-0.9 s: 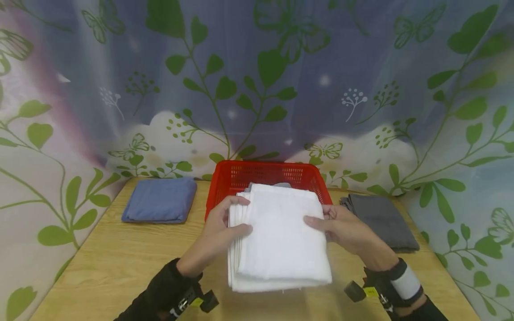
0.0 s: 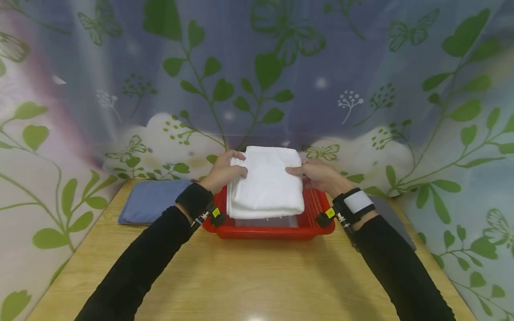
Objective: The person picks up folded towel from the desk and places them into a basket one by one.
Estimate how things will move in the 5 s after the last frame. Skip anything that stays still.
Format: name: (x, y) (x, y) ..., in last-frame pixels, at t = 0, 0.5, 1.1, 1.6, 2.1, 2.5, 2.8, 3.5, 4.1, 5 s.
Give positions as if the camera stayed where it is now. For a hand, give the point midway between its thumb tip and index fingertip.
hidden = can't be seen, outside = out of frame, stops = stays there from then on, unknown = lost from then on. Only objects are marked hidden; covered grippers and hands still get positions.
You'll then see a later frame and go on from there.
folded white towel: (266, 183) (265, 175) (265, 185) (264, 195) (265, 200) stops
left hand: (246, 166) (246, 161) (248, 170) (248, 180) (248, 186) (249, 189) (246, 188) (242, 183) (239, 177) (236, 209)
right hand: (285, 169) (283, 164) (284, 172) (282, 181) (282, 187) (284, 185) (285, 184) (285, 179) (279, 172) (303, 206)

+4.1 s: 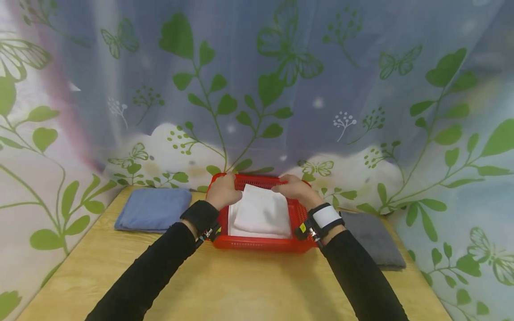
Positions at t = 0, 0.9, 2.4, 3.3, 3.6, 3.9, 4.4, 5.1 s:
left hand: (238, 186) (234, 217) (237, 243) (236, 249) (221, 242) (202, 227) (186, 213) (168, 200)
right hand: (276, 183) (299, 216) (292, 236) stops

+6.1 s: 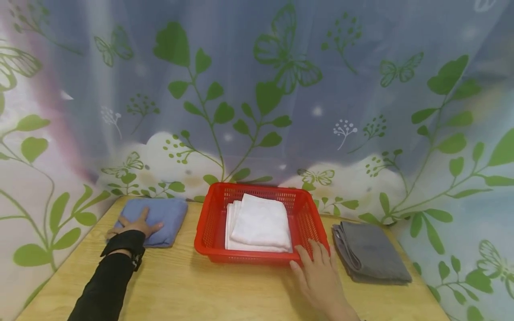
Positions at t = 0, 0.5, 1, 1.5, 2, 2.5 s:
folded blue towel: (152, 221) (149, 221) (150, 229) (150, 245) (149, 257) (151, 267)
left hand: (161, 212) (160, 212) (157, 221) (159, 245) (155, 255) (156, 268)

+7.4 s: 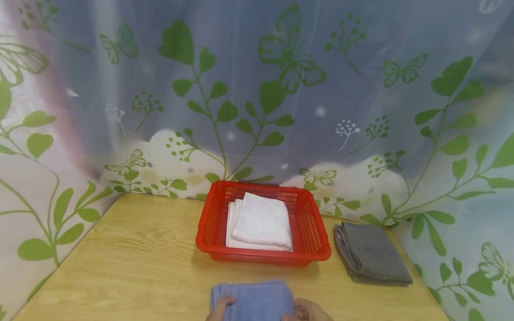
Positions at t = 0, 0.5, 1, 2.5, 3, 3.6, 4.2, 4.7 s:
folded blue towel: (253, 303) (257, 298) (263, 293) (270, 263) (271, 234) (268, 209) (265, 204) (263, 215)
right hand: (281, 304) (291, 299) (297, 293) (300, 242) (299, 221) (294, 197) (287, 192) (282, 202)

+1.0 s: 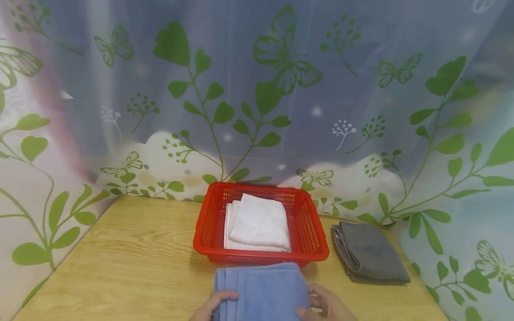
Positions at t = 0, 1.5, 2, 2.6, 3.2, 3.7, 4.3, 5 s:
folded blue towel: (261, 294) (267, 264) (269, 235) (266, 210) (263, 204) (260, 216) (260, 221) (261, 224)
left hand: (238, 305) (246, 247) (247, 221) (246, 196) (247, 193) (249, 205) (246, 219) (242, 223)
right hand: (295, 294) (298, 243) (297, 221) (292, 198) (285, 192) (279, 203) (279, 218) (278, 221)

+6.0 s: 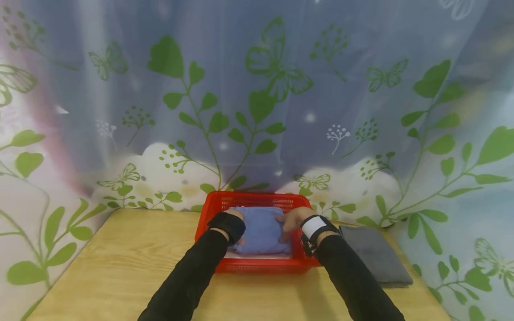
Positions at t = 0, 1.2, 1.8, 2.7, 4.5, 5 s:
left hand: (242, 230) (250, 220) (239, 245) (241, 257) (242, 261) (242, 261)
right hand: (276, 226) (271, 199) (279, 247) unknown

